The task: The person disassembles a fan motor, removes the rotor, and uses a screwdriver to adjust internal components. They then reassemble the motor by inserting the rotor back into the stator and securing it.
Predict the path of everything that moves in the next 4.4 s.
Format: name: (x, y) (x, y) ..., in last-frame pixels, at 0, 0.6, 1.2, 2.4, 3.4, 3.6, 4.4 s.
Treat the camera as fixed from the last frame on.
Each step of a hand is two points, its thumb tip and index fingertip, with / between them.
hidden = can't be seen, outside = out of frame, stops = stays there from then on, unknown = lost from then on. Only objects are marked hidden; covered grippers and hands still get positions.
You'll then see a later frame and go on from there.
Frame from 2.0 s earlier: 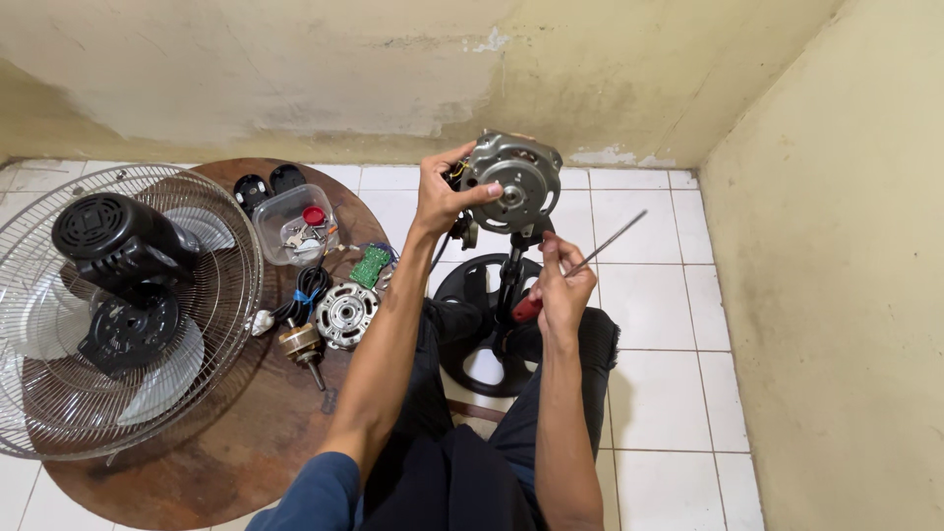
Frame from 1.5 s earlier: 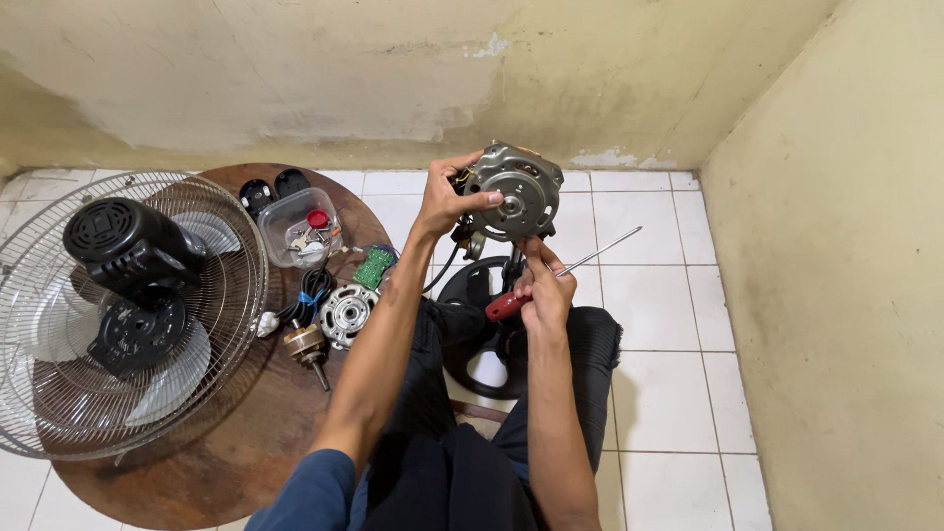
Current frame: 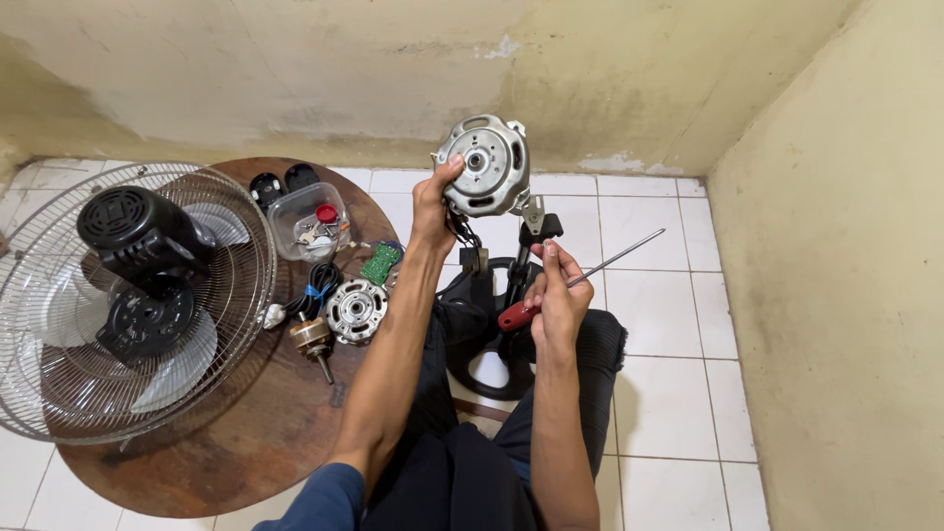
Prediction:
grey metal fan motor with copper windings: (484, 165) (527, 176) (544, 196) stops
red-handled screwdriver: (577, 280) (570, 274) (569, 272) (567, 272) stops
left hand: (454, 165)/(474, 169) (511, 186)/(508, 156) (530, 221)/(522, 161) (530, 235)/(524, 167) stops
right hand: (553, 248)/(542, 245) (544, 245)/(534, 243) stops

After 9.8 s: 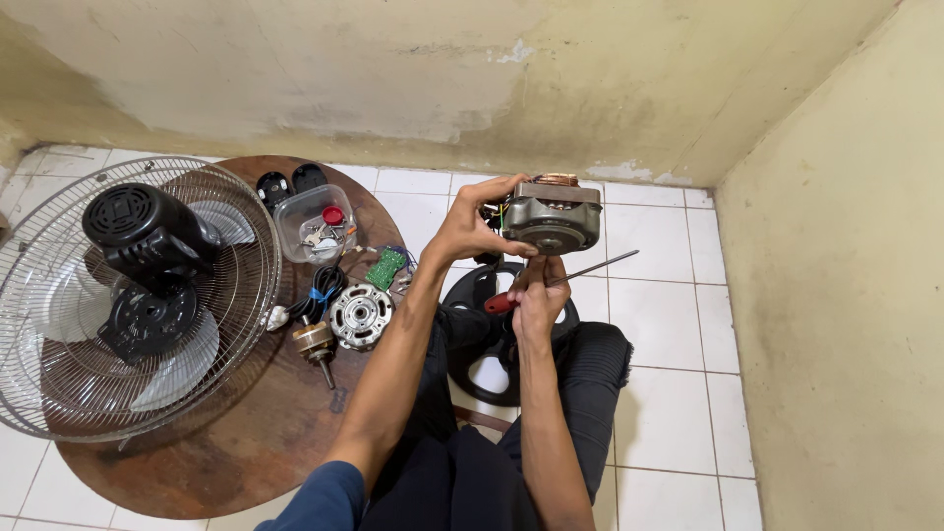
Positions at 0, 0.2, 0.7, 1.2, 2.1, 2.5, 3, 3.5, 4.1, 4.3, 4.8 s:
red-handled screwdriver: (558, 282) (557, 282) (560, 283) (564, 286) (560, 284) (557, 285) (558, 282) (560, 282) (551, 303) (541, 305) (535, 300)
right hand: (540, 255)/(530, 250) (539, 254)/(530, 250) (535, 257)/(534, 251) (537, 258)/(538, 252) (545, 258)/(532, 260) (545, 259)/(538, 258) (541, 257)/(532, 251) (538, 257)/(529, 254) (554, 296)/(545, 295) (543, 299)/(534, 298) (534, 287)/(528, 285)

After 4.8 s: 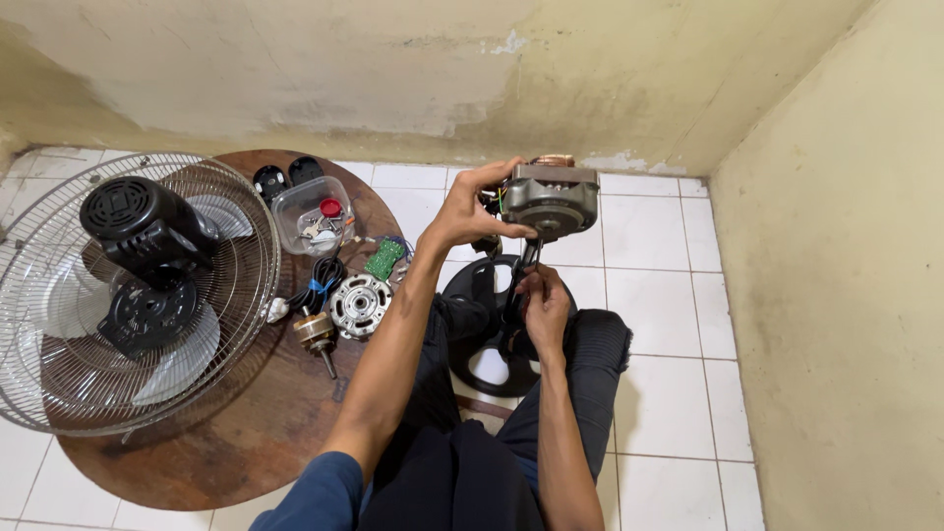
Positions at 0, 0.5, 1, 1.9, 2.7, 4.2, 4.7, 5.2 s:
right hand: (533, 273)/(526, 272) (532, 273)/(524, 269) (534, 273)/(526, 268) (530, 269)/(524, 265) (526, 271)/(533, 268) (532, 263)/(533, 263) (537, 256)/(537, 255) (534, 258)/(537, 255)

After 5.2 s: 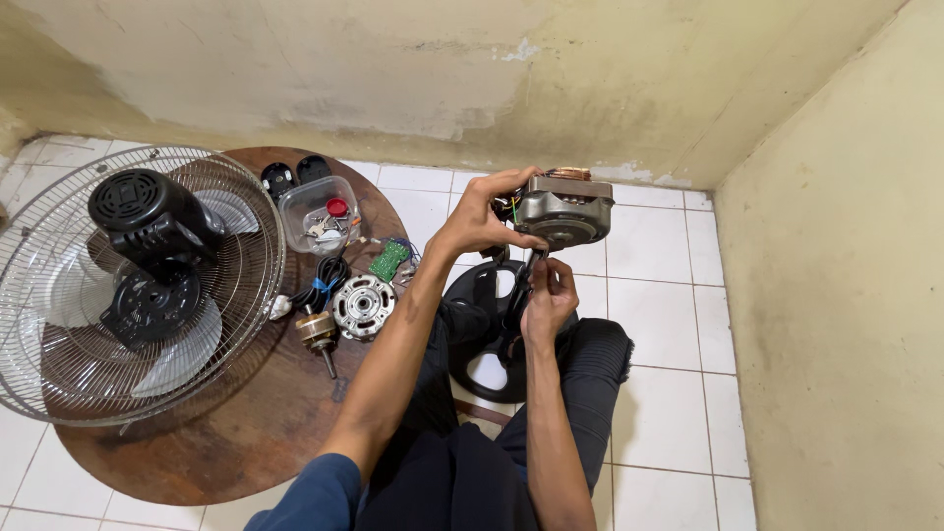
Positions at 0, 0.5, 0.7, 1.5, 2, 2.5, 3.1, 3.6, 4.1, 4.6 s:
red-handled screwdriver: (538, 288) (540, 288) (540, 288) (538, 289) (536, 289) (535, 293) (537, 288) (547, 301) (587, 286) (617, 249)
right hand: (540, 265)/(543, 262) (543, 259)/(540, 259) (545, 260)/(541, 258) (554, 255)/(541, 253) (550, 254)/(542, 250) (550, 253)/(548, 253) (555, 247)/(543, 250) (556, 254)/(545, 260) (615, 267)/(602, 262) (633, 191)/(658, 173)

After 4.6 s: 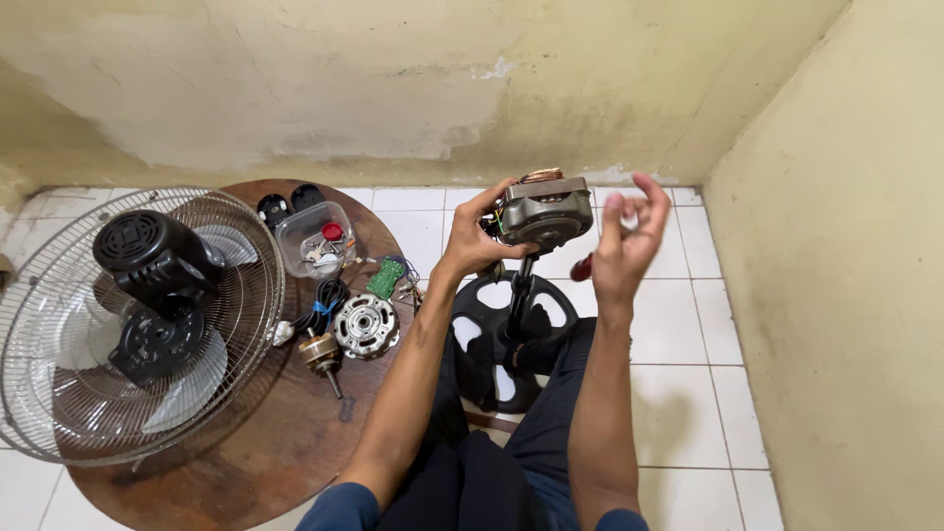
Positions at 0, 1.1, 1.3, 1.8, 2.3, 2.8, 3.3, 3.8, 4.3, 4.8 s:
red-handled screwdriver: (603, 248) (591, 254) (588, 267) (580, 289) (593, 288) (564, 299) (555, 301) (550, 298) stops
left hand: (530, 248)/(518, 180) (535, 253)/(528, 192) (534, 254)/(517, 186) (530, 257)/(509, 188) (528, 243)/(488, 182) (534, 236)/(507, 179) (556, 238)/(546, 166) (557, 236)/(548, 167) (556, 236)/(547, 168) (582, 235)/(564, 168)
right hand: (612, 191)/(634, 172) (597, 200)/(611, 195) (616, 233)/(620, 220) (599, 256)/(578, 260) (609, 254)/(587, 256) (560, 279)/(549, 279) (549, 277)/(542, 278) stops

